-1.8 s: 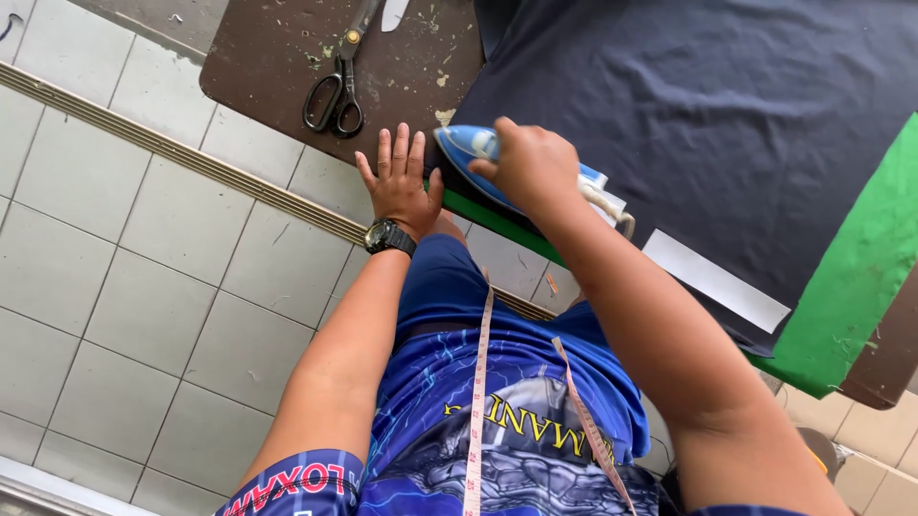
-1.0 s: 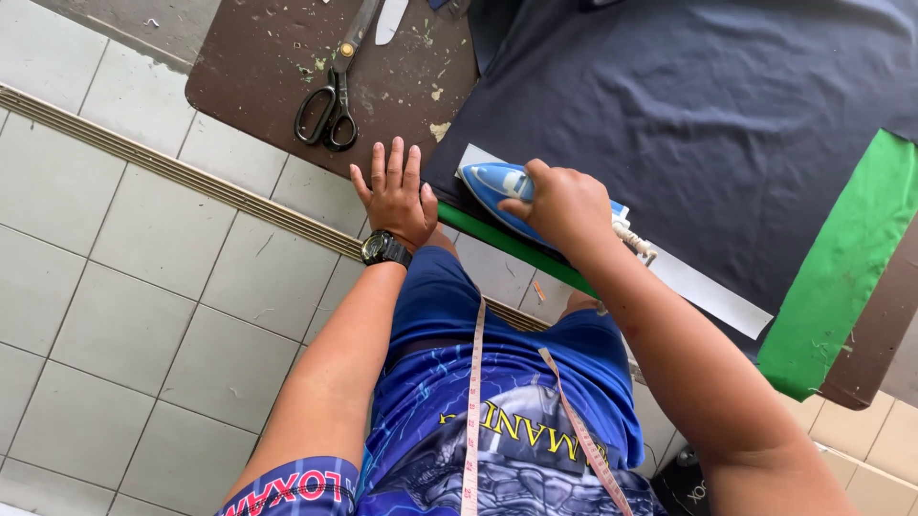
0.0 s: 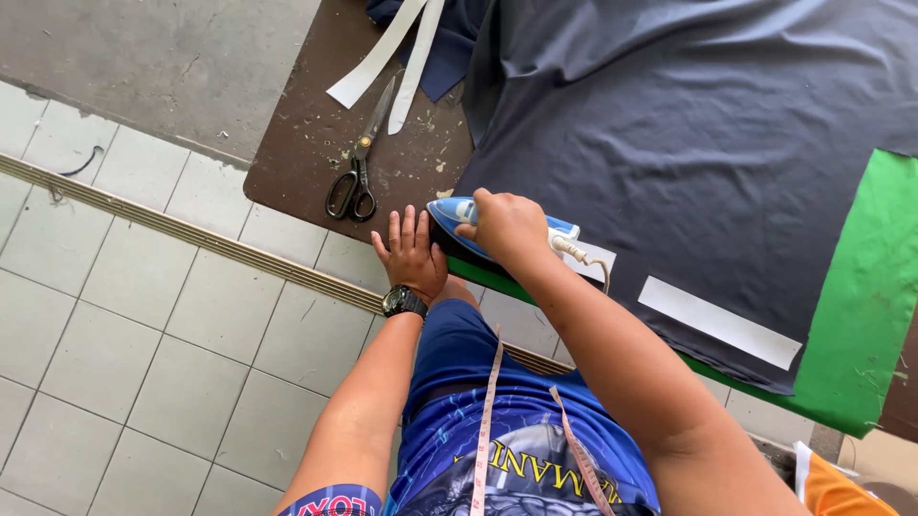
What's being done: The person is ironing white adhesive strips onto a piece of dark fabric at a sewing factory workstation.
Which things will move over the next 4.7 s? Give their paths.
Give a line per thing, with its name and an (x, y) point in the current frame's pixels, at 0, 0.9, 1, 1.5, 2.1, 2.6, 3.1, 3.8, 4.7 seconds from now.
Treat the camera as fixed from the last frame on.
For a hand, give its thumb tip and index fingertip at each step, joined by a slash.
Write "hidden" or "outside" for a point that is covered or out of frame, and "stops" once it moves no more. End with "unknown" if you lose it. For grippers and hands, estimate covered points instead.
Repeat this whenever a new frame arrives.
blue and white clothes iron: (502, 232) (498, 225) (499, 226) (560, 255) (544, 235) (602, 254) (683, 254) (673, 298) (622, 270)
left hand: (435, 246)/(424, 211) (434, 244)/(420, 210) (435, 244)/(421, 210) (435, 245)/(421, 211) (458, 246)/(443, 208) (510, 258)/(495, 216) (511, 257)/(494, 215) (583, 297)/(578, 252) (475, 216)/(438, 185)
right hand: (461, 230)/(484, 212) (447, 224)/(482, 208) (458, 228)/(481, 210) (525, 258)/(548, 234) (501, 235)/(534, 214) (563, 252)/(590, 228) (647, 239)/(682, 208) (643, 286)/(662, 260) (587, 273)/(609, 245)

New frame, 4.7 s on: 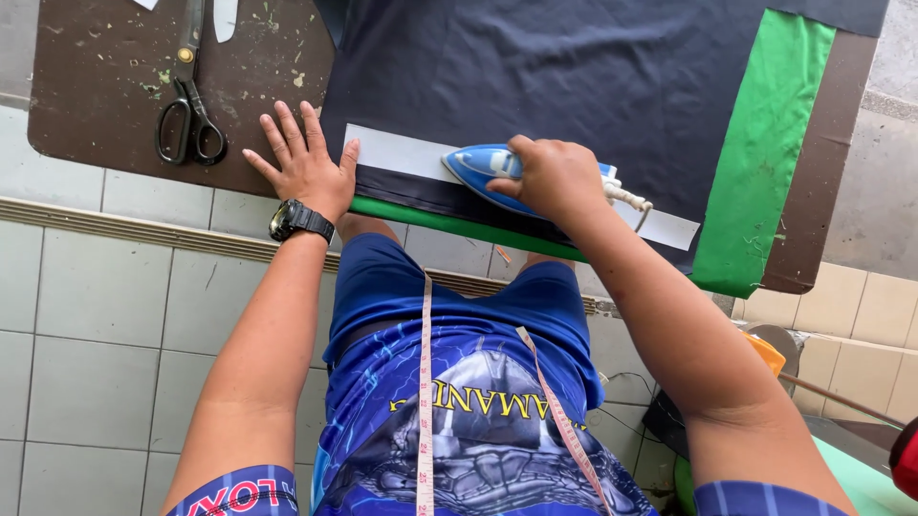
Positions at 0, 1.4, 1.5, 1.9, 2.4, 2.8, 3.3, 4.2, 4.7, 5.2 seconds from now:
blue and white clothes iron: (528, 179) (500, 174) (478, 169) (468, 163) (556, 147) (608, 213) (549, 189) (516, 181) (470, 170) (402, 150)
left hand: (357, 138)/(305, 104) (343, 139)/(295, 105) (342, 139)/(295, 105) (344, 140)/(295, 105) (344, 139)/(295, 102) (354, 141)/(294, 103) (350, 139)/(296, 102) (358, 154)/(296, 105) (331, 147)/(300, 108) (317, 160)/(294, 119)
right hand: (492, 188)/(512, 152) (465, 183)/(485, 145) (440, 181)/(461, 145) (430, 178)/(451, 140) (526, 146)/(557, 102) (582, 199)/(605, 175) (519, 191)/(541, 158) (483, 186)/(506, 160) (434, 179)/(464, 149) (361, 161)/(389, 128)

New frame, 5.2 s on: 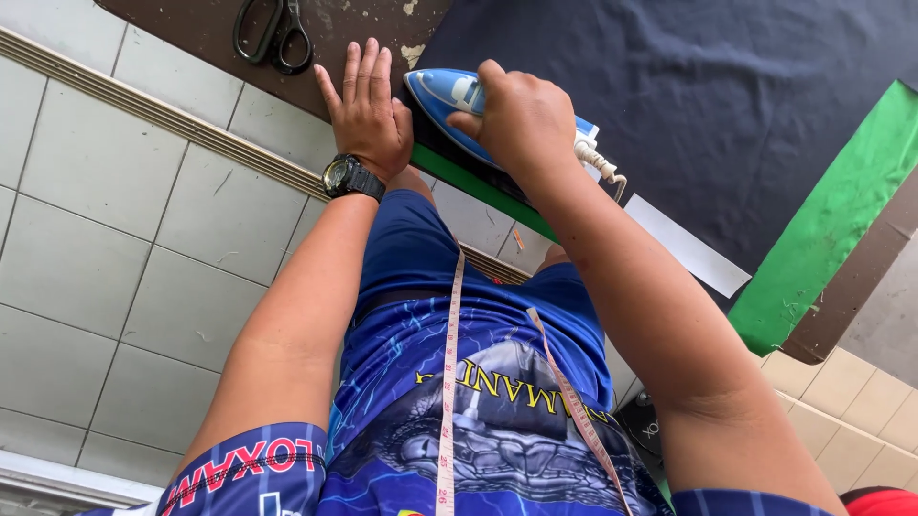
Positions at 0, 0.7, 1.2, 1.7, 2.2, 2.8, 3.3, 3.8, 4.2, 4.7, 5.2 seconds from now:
blue and white clothes iron: (498, 122) (509, 111) (519, 118) (511, 136) (527, 160) (558, 166) (685, 245) (656, 233) (606, 192) (609, 193) (559, 156)
left hand: (398, 103)/(388, 50) (394, 106)/(387, 52) (393, 106)/(387, 51) (389, 107)/(384, 51) (387, 108)/(383, 54) (388, 108)/(381, 53) (556, 209)/(567, 161) (551, 211)/(550, 159) (506, 151)/(485, 100) (416, 94)/(377, 43) (407, 94)/(374, 47)
right hand: (450, 120)/(492, 94) (463, 98)/(508, 74) (475, 101)/(517, 75) (457, 134)/(492, 105) (477, 162)/(513, 136) (512, 162)/(549, 135) (670, 233)/(699, 207) (635, 218)/(663, 190) (572, 184)/(603, 159) (576, 193)/(608, 162) (516, 154)/(555, 129)

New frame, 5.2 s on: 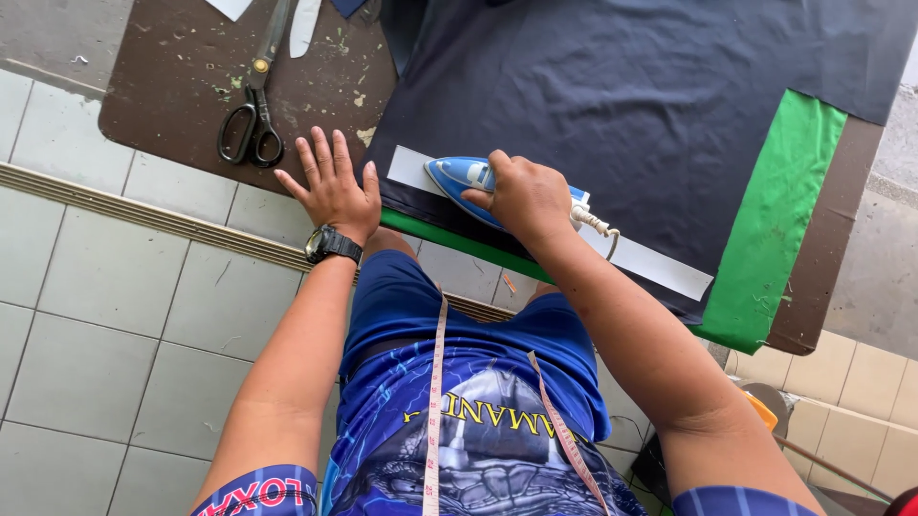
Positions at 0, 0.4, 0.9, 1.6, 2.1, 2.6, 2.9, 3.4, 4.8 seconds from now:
blue and white clothes iron: (505, 193) (470, 181) (525, 202) (473, 191) (504, 196) (510, 205) (627, 233) (656, 273) (736, 320)
left hand: (370, 165)/(337, 133) (367, 166)/(335, 132) (368, 166)/(336, 133) (363, 178)/(335, 136) (362, 177)/(336, 134) (365, 175)/(336, 136) (433, 183)/(412, 137) (527, 232)/(521, 187) (522, 227)/(511, 184)
right hand: (467, 198)/(497, 172) (433, 175)/(460, 153) (491, 202)/(523, 176) (428, 187)/(459, 166) (451, 188)/(478, 165) (462, 200)/(488, 173) (616, 220)/(642, 196) (634, 260)/(654, 236) (734, 292)/(754, 293)

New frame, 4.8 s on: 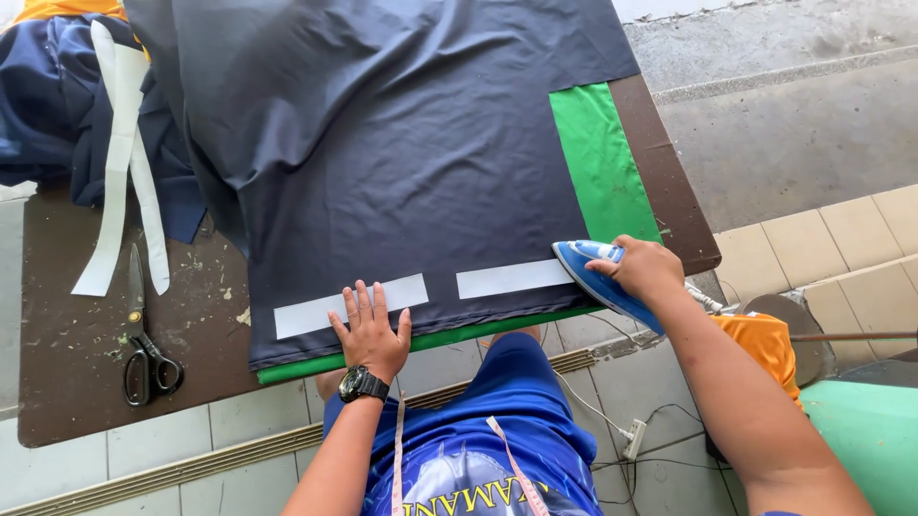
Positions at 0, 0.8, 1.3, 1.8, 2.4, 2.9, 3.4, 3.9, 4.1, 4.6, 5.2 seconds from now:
blue and white clothes iron: (614, 281) (650, 317) (623, 308) (594, 275) (600, 269) (605, 296) (611, 270) (627, 313) (640, 338) (608, 306) (583, 257)
left hand: (405, 312)/(377, 285) (402, 311)/(377, 289) (403, 312)/(378, 290) (401, 313)/(377, 289) (401, 311)/(377, 288) (401, 313)/(378, 290) (402, 313)/(377, 289) (403, 313)/(378, 289) (402, 312)/(378, 289) (406, 310)/(377, 279) (486, 314)/(459, 269)
right hand: (592, 262)/(615, 251) (631, 296)/(661, 288) (619, 279)/(637, 266) (584, 243)/(606, 232) (589, 235)/(613, 227) (596, 269)/(617, 257) (603, 237)/(626, 229) (618, 285)/(641, 274) (631, 305)/(653, 297) (602, 273)/(618, 262) (571, 223)/(589, 225)

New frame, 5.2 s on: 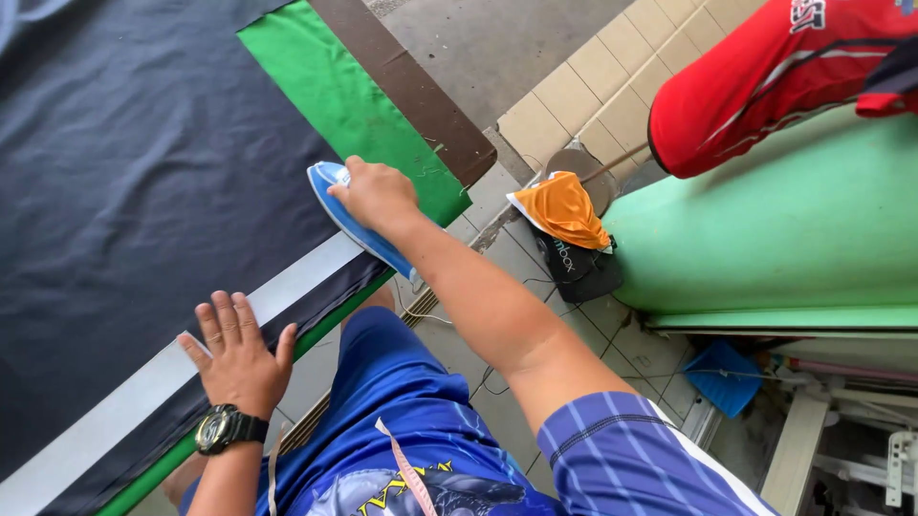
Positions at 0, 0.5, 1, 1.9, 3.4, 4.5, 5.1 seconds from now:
blue and white clothes iron: (364, 215) (375, 256) (352, 254) (317, 277) (301, 307) (270, 305) (277, 319)
left hand: (293, 328)/(235, 296) (301, 329)/(248, 297) (298, 332)/(262, 306) (290, 329)/(261, 313) (181, 360)/(113, 352) (210, 367)/(143, 353) (207, 370)/(150, 359)
right hand: (330, 186)/(353, 178) (338, 234)/(363, 224) (310, 233)/(333, 218) (274, 269)/(293, 245) (255, 322)/(267, 289) (216, 318)/(228, 284) (229, 338)/(243, 304)

